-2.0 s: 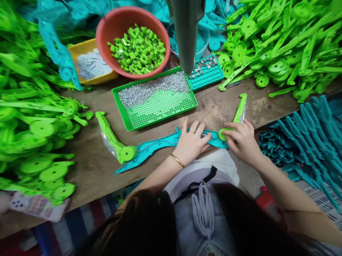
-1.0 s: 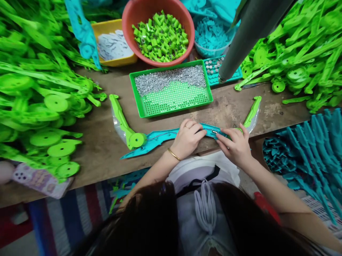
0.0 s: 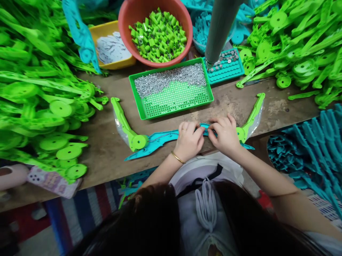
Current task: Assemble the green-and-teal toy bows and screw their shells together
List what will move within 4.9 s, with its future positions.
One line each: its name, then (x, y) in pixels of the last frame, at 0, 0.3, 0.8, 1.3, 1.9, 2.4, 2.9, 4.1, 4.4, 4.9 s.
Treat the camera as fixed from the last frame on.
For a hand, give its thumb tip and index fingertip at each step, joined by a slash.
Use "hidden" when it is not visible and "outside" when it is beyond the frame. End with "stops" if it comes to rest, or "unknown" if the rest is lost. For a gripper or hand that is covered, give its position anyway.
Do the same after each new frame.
left hand: (203, 134)/(205, 131) (206, 137)/(206, 131) (206, 136)/(206, 131) (205, 134)/(205, 132) (204, 136)/(204, 135) (205, 137)/(212, 134) (205, 136)/(211, 133) (187, 140)/(189, 134) (187, 142)/(189, 136) (189, 139)/(191, 134)
right hand: (208, 130)/(208, 130) (208, 129)/(209, 130) (209, 128)/(209, 130) (212, 138)/(210, 136) (217, 140)/(213, 137) (221, 143)/(220, 135) (220, 143)/(219, 136) (202, 140)/(201, 135) (207, 139)/(204, 133) (208, 140)/(206, 129)

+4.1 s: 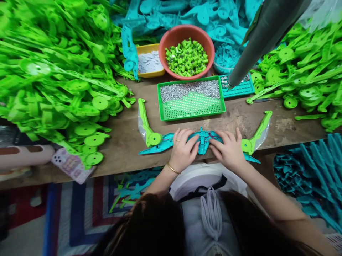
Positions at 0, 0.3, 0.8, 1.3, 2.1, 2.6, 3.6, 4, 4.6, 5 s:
teal bow cover shell: (128, 36) (128, 36) (128, 36) (128, 36) (54, 29) (70, 103) (68, 92) (66, 92) (46, 94) (124, 184)
small green plastic peg: hidden hidden hidden hidden hidden hidden (164, 130) (164, 133) (153, 145) (188, 168)
left hand: (197, 143)/(200, 138) (198, 145)/(200, 139) (200, 142)/(202, 138) (154, 67)/(152, 63) (93, 105)/(62, 84) (122, 138)/(113, 115) (103, 129)/(124, 107) (104, 130)/(126, 107) (59, 130)/(116, 104) outside/(16, 159)
right hand: (211, 146)/(210, 141) (216, 145)/(213, 139) (217, 146)/(215, 136) (228, 132)/(227, 121) (190, 95)/(188, 81) (179, 71)/(185, 66) (161, 131)/(166, 130) (159, 135)/(166, 134) (171, 131)/(172, 141) (186, 83)/(189, 91)

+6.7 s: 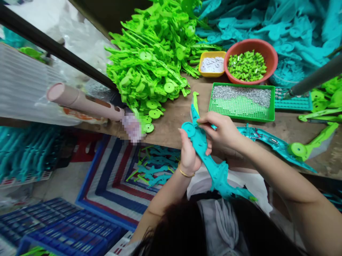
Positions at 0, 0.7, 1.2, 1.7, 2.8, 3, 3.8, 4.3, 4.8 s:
teal bow body with green limbs: (248, 134) (247, 135) (247, 140) (247, 140) (245, 138) (246, 138) (234, 134) (240, 136) (246, 129)
teal bow cover shell: (220, 176) (253, 124) (260, 132) (249, 136) (248, 137) (246, 135) (246, 132) (264, 133) (272, 126)
small green plastic peg: (199, 123) (201, 95) hidden hidden hidden hidden hidden hidden hidden
left hand: (179, 126)/(206, 132) (202, 130)/(197, 129) (197, 136)/(195, 136) (198, 149)/(191, 138) (187, 135)/(191, 142) (185, 136)/(186, 138) (300, 145)/(285, 138) (301, 154)/(277, 148) (311, 146)/(283, 141)
right hand: (200, 126)/(196, 124) (280, 148)/(284, 127) (291, 148)/(292, 131) (282, 151)/(278, 131) (276, 149)/(274, 133) (273, 149)/(273, 134) (305, 146)/(322, 136) (322, 153)/(306, 155) (328, 166)/(310, 161)

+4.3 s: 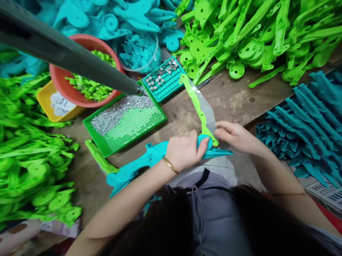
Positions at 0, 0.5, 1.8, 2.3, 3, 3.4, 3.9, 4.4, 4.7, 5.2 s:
teal bow body with green limbs: (156, 156) (153, 149) (169, 147) (173, 140) (176, 137) (183, 133) (182, 130) (185, 133) (185, 136) (184, 146)
teal bow cover shell: (155, 154) (153, 145) (166, 148) (168, 143) (167, 143) (173, 140) (170, 139) (174, 141) (173, 144) (171, 154)
left hand: (207, 138)/(194, 139) (205, 129)/(192, 133) (190, 118)/(186, 124) (170, 127)/(165, 126) (155, 150)/(154, 153) (151, 155)/(152, 161) (145, 162)/(147, 167) (149, 160)/(152, 167) (147, 165)/(151, 170) (146, 170)/(146, 169)
right hand: (211, 134)/(211, 136) (220, 143)/(215, 140) (211, 129)/(210, 127) (217, 122)/(213, 123) (163, 148)/(176, 152) (144, 187)/(159, 181) (139, 197)/(154, 189) (124, 221)/(139, 211) (129, 226)/(147, 216) (170, 149)/(174, 138)

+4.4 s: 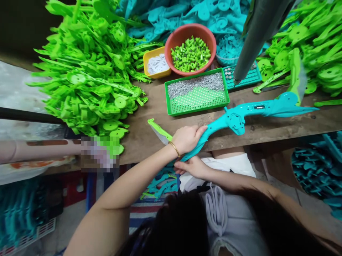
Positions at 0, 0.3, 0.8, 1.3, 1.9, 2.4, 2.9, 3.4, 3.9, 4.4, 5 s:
teal bow body with green limbs: (235, 121) (233, 123) (222, 134) (221, 132) (220, 130) (224, 131) (216, 131) (216, 130) (217, 130) (217, 132) (218, 129)
teal bow cover shell: (235, 119) (233, 121) (222, 132) (221, 129) (220, 128) (223, 130) (215, 129) (216, 128) (216, 128) (216, 129) (218, 127)
small teal switch cap: hidden hidden hidden hidden hidden hidden (243, 102) (235, 120) (234, 122) hidden hidden
left hand: (207, 127)/(197, 137) (203, 130)/(195, 140) (197, 135)/(189, 138) (196, 131)/(189, 136) (195, 130)/(189, 136) (200, 132)/(192, 135) (189, 131)/(188, 133) (189, 127)/(185, 134) (188, 128)/(183, 134) (187, 129)/(182, 136) (189, 127)/(185, 134)
right hand: (175, 164)/(176, 167) (176, 170)/(182, 174) (223, 127)/(226, 121) (223, 123)/(221, 120) (225, 45)/(231, 45) unknown

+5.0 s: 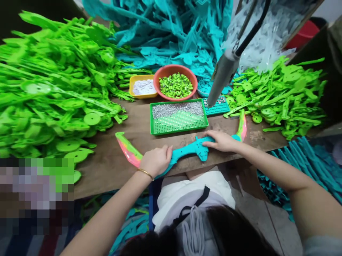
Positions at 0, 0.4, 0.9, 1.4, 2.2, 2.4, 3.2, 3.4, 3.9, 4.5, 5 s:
teal bow body with green limbs: (200, 149) (203, 149) (206, 149) (210, 149) (196, 151) (194, 152) (201, 145) (200, 144) (197, 144) (195, 145) (194, 146)
teal bow cover shell: (200, 147) (202, 147) (205, 148) (210, 148) (195, 150) (193, 151) (201, 143) (200, 142) (197, 143) (194, 144) (193, 145)
grey electric screwdriver: (223, 75) (223, 75) (186, 89) (145, 98) (74, 105) (86, 108) (139, 97) (139, 100) (139, 102) (76, 135) (98, 126)
left hand: (172, 148)/(167, 155) (175, 148)/(172, 153) (146, 141)/(139, 136) (148, 136)/(142, 131) (144, 133)/(145, 133) (144, 133)/(144, 132) (136, 131)/(135, 131) (141, 138)/(140, 135) (151, 147)/(147, 144) (154, 147)/(149, 144) (150, 147)/(149, 147)
right hand: (203, 144)/(201, 137) (209, 138)/(208, 133) (184, 97)/(189, 89) (144, 103)/(150, 102) (109, 110)/(117, 105) (108, 115)/(118, 113) (146, 98)/(153, 96) (146, 104)/(152, 104) (143, 106)/(152, 104) (118, 137)/(126, 125) (126, 123)/(136, 114)

